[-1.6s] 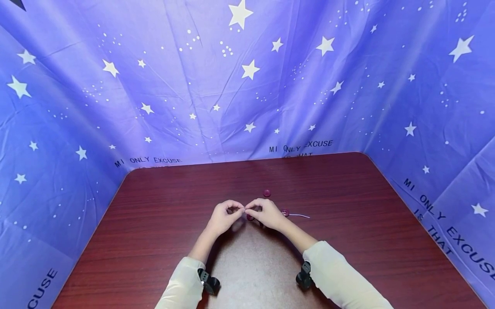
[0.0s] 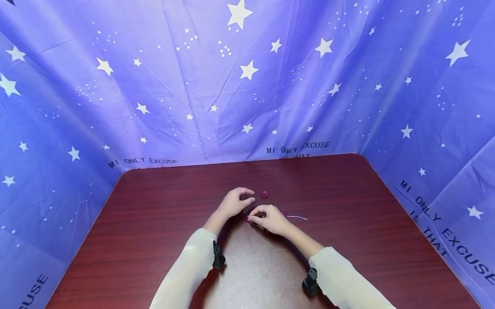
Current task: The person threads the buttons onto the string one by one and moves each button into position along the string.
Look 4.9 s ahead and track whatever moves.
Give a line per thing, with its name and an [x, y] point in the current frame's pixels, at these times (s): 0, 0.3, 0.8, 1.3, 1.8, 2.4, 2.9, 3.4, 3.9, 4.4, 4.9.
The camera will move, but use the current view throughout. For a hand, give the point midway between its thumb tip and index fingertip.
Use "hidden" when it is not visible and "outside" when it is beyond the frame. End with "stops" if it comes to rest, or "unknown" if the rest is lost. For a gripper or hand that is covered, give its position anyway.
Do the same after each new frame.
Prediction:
dark purple button: [265, 195] [265, 195] [264, 194] [265, 194] [261, 195] [254, 195] [252, 195] [248, 196] [243, 198] [238, 200] [238, 202]
left hand: [257, 197] [265, 196] [270, 195] [270, 196] [264, 197] [259, 197] [257, 197] [253, 199] [248, 200] [243, 203] [243, 203]

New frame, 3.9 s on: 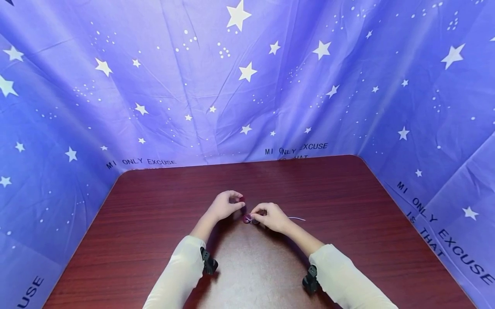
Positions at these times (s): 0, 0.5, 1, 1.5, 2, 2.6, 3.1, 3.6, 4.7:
dark purple button: [241, 199] [237, 201] [237, 203] [237, 203] [239, 205] [243, 206] stops

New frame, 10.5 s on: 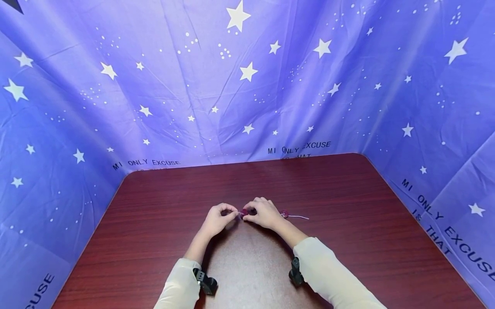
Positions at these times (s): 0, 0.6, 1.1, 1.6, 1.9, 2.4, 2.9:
left hand: [240, 215] [239, 215] [238, 215] [236, 216] [236, 216] [233, 218] [226, 218]
right hand: [247, 216] [246, 217] [255, 210] [284, 211] [294, 216] [295, 212] [295, 206]

